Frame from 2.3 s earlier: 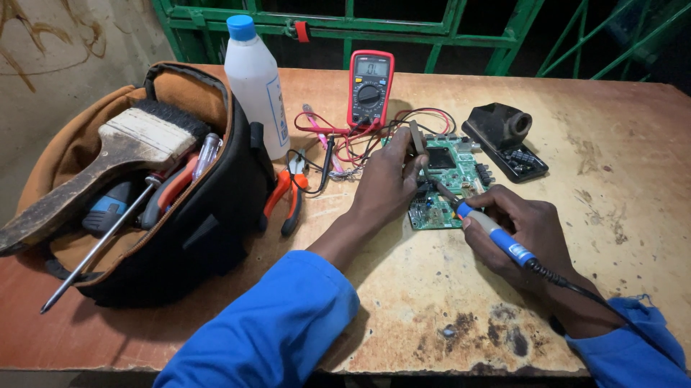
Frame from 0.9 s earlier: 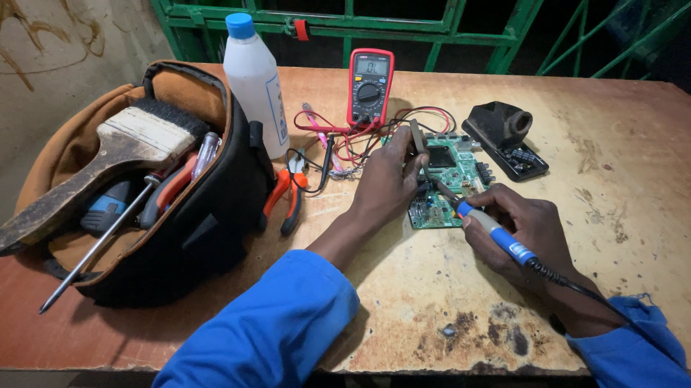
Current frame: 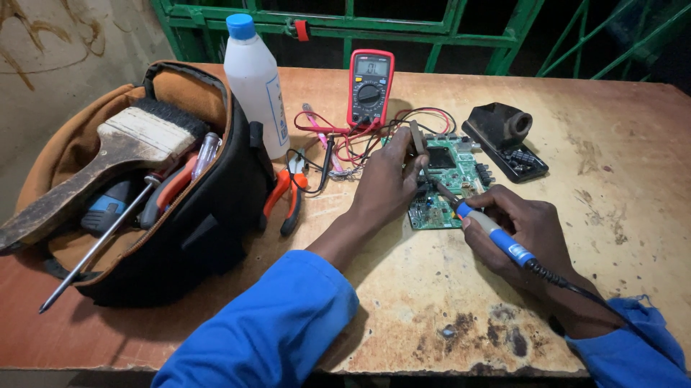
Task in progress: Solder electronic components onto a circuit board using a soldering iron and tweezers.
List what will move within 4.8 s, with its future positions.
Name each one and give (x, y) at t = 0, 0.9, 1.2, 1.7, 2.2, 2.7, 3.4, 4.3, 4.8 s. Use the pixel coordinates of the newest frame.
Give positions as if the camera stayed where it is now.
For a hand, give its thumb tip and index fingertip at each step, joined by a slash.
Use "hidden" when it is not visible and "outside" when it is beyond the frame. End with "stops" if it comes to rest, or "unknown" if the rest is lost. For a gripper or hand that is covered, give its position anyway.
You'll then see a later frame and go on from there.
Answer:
left hand: (422, 158)/(421, 149) (423, 159)/(420, 148) (421, 161)/(419, 148) (419, 153)/(416, 144) (412, 149)/(410, 141) (418, 154)/(415, 143) stops

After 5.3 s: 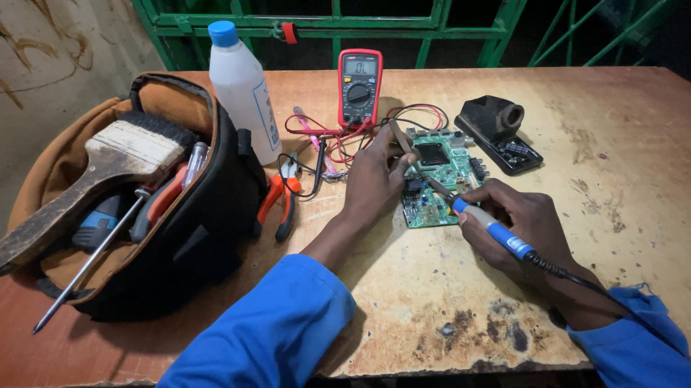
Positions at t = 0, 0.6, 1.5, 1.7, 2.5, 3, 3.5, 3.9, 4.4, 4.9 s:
left hand: (415, 156)/(409, 141) (415, 155)/(405, 142) (417, 156)/(413, 142) (415, 157)/(411, 142) (414, 155)/(408, 143) (412, 156)/(408, 144) (409, 148)/(404, 143) (411, 151)/(409, 144) (405, 146)/(402, 140) (410, 150)/(405, 145)

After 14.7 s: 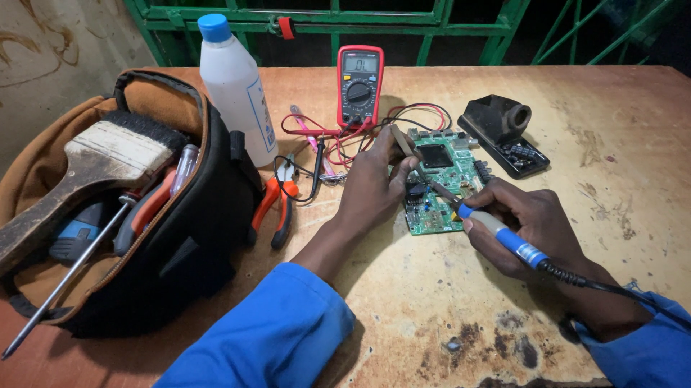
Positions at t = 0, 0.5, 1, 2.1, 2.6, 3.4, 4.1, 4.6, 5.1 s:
blue and grey soldering iron: (492, 225) (491, 225) (492, 224) (492, 224) (492, 224) (493, 223) (493, 223) (501, 217) (503, 216)
metal tweezers: (408, 152) (408, 153) (405, 153) (405, 154) (404, 152) (400, 152) (411, 156) (395, 153) (394, 154)
left hand: (413, 160)/(410, 146) (418, 162)/(416, 142) (415, 162)/(409, 146) (415, 162)/(407, 147) (412, 160)/(403, 149) (407, 158)/(401, 148) (417, 165)/(411, 155) (404, 161)/(398, 148) (404, 159)/(396, 151)
right hand: (466, 222)/(469, 211) (464, 223)/(468, 210) (465, 224)/(469, 210) (465, 223)/(470, 210) (465, 223)/(471, 211) (465, 221)/(470, 210) (465, 223)/(470, 212) (470, 213)/(474, 215) (477, 208)/(473, 208)

